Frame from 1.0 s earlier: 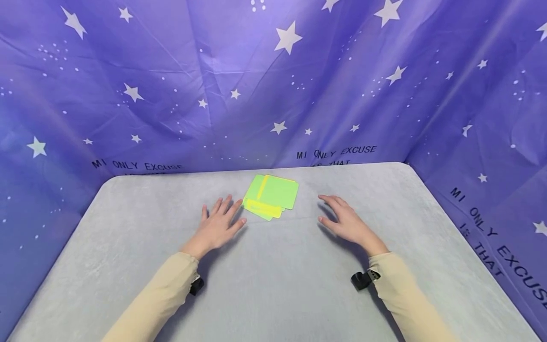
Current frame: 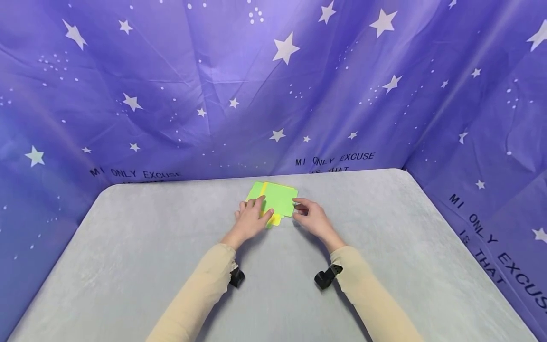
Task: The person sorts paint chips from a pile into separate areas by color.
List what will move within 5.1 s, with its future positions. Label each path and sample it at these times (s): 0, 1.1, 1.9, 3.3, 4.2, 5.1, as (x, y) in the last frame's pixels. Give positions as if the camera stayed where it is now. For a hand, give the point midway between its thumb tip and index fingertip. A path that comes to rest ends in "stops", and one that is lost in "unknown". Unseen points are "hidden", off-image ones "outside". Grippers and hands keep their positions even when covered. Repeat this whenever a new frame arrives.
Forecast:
green square paint chip: (279, 199) (280, 205) (288, 220) (322, 245) (326, 252) (326, 253)
left hand: (272, 203) (269, 210) (278, 225) (310, 251) (312, 256) (298, 250)
right hand: (298, 208) (300, 215) (309, 224) (342, 244) (342, 250) (342, 252)

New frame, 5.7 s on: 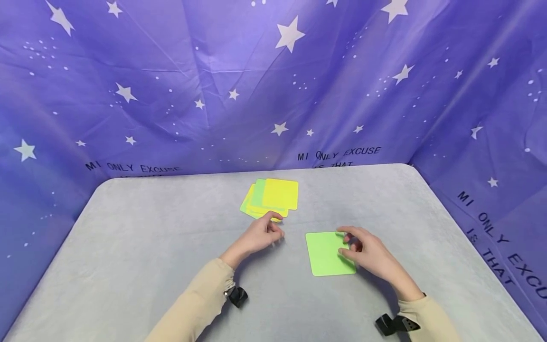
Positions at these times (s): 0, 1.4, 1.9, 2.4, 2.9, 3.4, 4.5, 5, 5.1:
yellow square paint chip: (280, 194) (281, 194) (282, 194) (285, 196) (287, 198) (288, 200) (281, 216) (274, 219) (272, 219)
left hand: (287, 228) (270, 187) (271, 185) (272, 189) (273, 192) (273, 198) (270, 214) (262, 219) (260, 219)
right hand: (343, 242) (305, 196) (303, 193) (304, 199) (305, 199) (307, 201) (300, 217) (293, 219) (291, 219)

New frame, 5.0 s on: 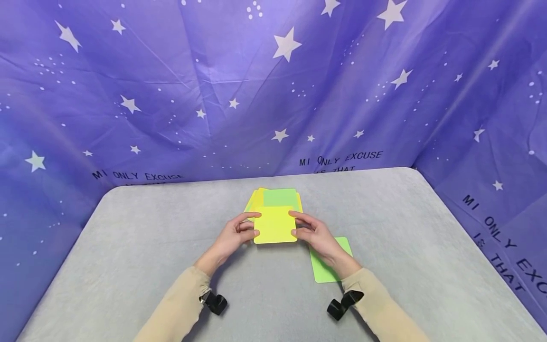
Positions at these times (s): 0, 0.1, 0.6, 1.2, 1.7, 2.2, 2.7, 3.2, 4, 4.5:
yellow square paint chip: (275, 224) (274, 225) (266, 233) (251, 245) (237, 254) (231, 260) (227, 261) stops
left hand: (263, 225) (261, 225) (253, 233) (240, 245) (225, 254) (220, 261) (216, 263) (216, 263) (225, 236) (255, 217)
right hand: (294, 224) (293, 225) (284, 231) (269, 243) (255, 255) (248, 259) (245, 262) (246, 261) (279, 231) (299, 209)

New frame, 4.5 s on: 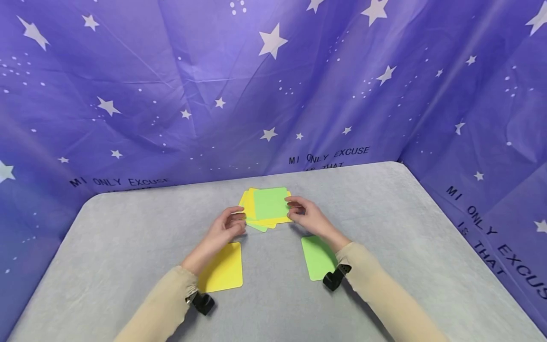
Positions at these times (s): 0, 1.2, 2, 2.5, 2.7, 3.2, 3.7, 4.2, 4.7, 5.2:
green square paint chip: (272, 203) (275, 208) (290, 220) (299, 229) (303, 231) (313, 240) (323, 251) (325, 256) stops
left hand: (246, 218) (261, 210) (274, 224) (283, 232) (286, 234) (297, 243) (308, 251) (313, 259) (307, 261) (296, 256)
right hand: (291, 208) (297, 206) (311, 217) (320, 227) (323, 229) (335, 237) (344, 246) (346, 253) (346, 253) (340, 247)

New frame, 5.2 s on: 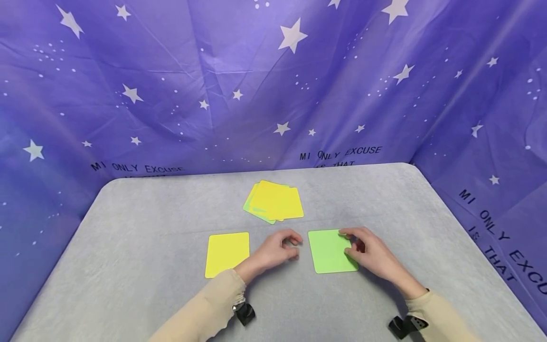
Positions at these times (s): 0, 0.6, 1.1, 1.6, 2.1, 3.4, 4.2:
yellow square paint chip: (285, 202) (285, 202) (285, 202) (285, 202) (285, 203) (286, 213) (282, 221)
left hand: (304, 249) (287, 231) (275, 218) (271, 209) (273, 205) (272, 213) (268, 223)
right hand: (348, 243) (333, 233) (321, 220) (310, 208) (304, 202) (304, 212) (301, 219)

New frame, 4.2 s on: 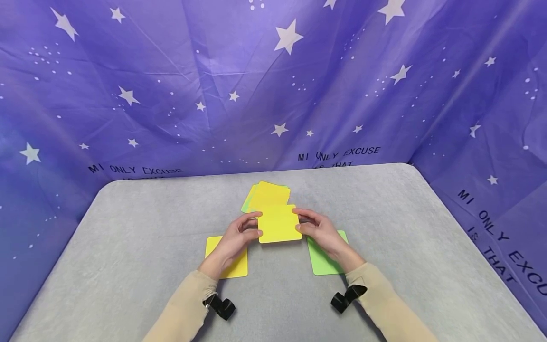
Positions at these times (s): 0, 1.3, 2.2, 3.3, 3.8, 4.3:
yellow square paint chip: (279, 223) (261, 232) (244, 239) (228, 252) (224, 254) (224, 256)
left hand: (266, 224) (246, 233) (229, 240) (213, 253) (209, 255) (210, 256)
right hand: (298, 220) (281, 230) (265, 239) (250, 252) (245, 254) (245, 256)

